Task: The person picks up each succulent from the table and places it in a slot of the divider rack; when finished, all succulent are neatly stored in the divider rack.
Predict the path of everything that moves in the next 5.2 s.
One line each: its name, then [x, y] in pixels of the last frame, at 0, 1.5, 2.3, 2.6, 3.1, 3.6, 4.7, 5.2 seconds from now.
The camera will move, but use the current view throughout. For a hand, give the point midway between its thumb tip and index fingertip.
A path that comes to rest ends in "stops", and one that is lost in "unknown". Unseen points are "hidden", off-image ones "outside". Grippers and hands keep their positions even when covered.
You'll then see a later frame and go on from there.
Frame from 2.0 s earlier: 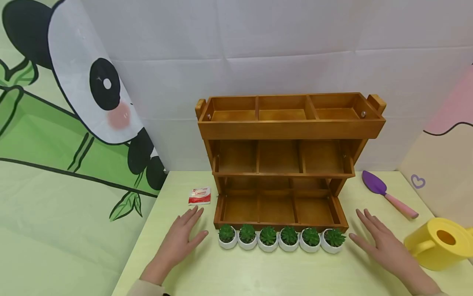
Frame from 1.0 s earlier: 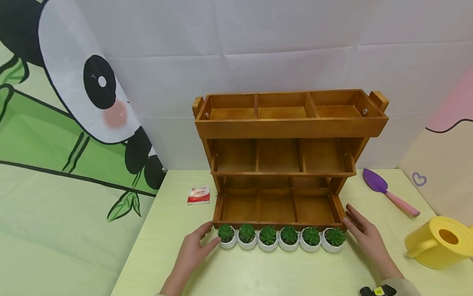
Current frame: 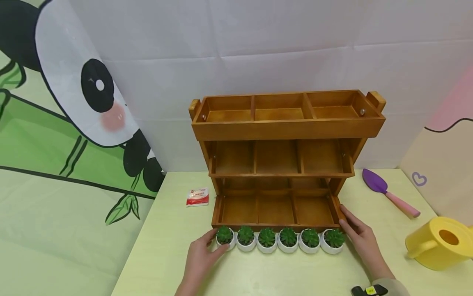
small succulent in white pot: [225, 238] [226, 237] [226, 238] [225, 239] [223, 235] [223, 225] [236, 207] [242, 205]
left hand: [217, 235] [220, 236] [220, 236] [220, 237] [218, 233] [217, 224] [231, 206] [237, 204]

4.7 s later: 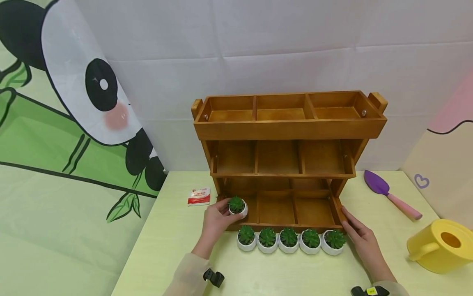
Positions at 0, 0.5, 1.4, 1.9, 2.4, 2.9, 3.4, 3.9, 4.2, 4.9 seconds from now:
left hand: [231, 205] [238, 204] [237, 203] [236, 202] [232, 204] [230, 210] [229, 218] [228, 226] [230, 231] [239, 236]

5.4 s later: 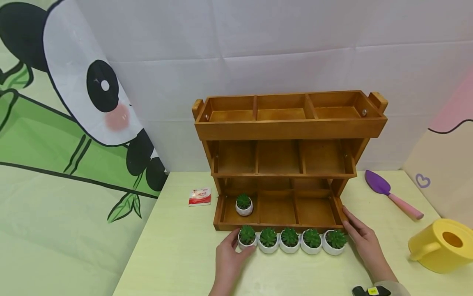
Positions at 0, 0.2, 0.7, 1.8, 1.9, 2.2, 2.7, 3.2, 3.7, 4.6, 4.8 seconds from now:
small succulent in white pot: [248, 238] [247, 238] [247, 238] [245, 233] [246, 232] [247, 226] [256, 217] [268, 210] [274, 208] [283, 207] [284, 207]
left hand: [241, 237] [241, 237] [242, 237] [239, 232] [239, 231] [241, 225] [249, 215] [261, 210] [267, 208] [276, 209] [277, 208]

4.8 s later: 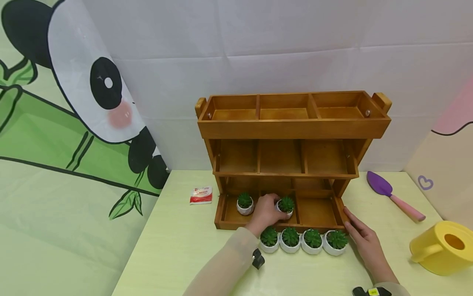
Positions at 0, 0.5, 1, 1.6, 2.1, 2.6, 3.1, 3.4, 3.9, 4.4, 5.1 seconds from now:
left hand: [278, 208] [277, 205] [277, 205] [275, 201] [274, 206] [272, 214] [269, 221] [264, 225] [260, 231] [262, 235] [264, 238]

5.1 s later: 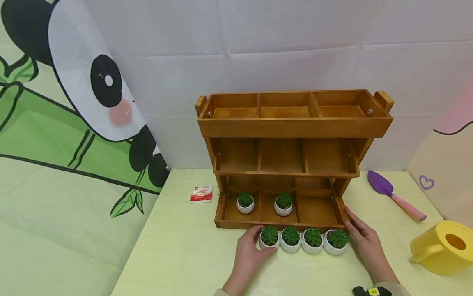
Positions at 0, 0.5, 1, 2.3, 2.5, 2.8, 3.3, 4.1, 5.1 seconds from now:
small succulent in white pot: [269, 238] [269, 238] [269, 238] [269, 228] [271, 223] [276, 216] [289, 208] [308, 205] [328, 204]
left hand: [264, 237] [264, 237] [263, 236] [263, 226] [265, 221] [270, 214] [282, 206] [303, 204] [322, 204]

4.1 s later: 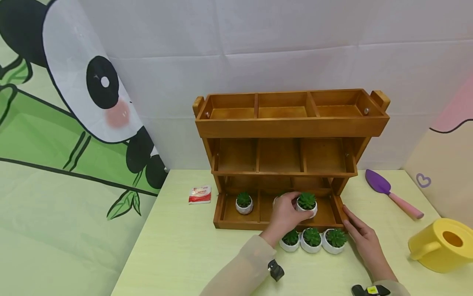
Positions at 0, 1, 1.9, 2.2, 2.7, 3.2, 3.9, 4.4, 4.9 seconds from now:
small succulent in white pot: [307, 205] [326, 203] [324, 205] [323, 204] [319, 204] stops
left hand: [301, 203] [320, 204] [316, 205] [315, 204] [312, 203] [310, 204] [301, 215] [290, 222] [282, 231]

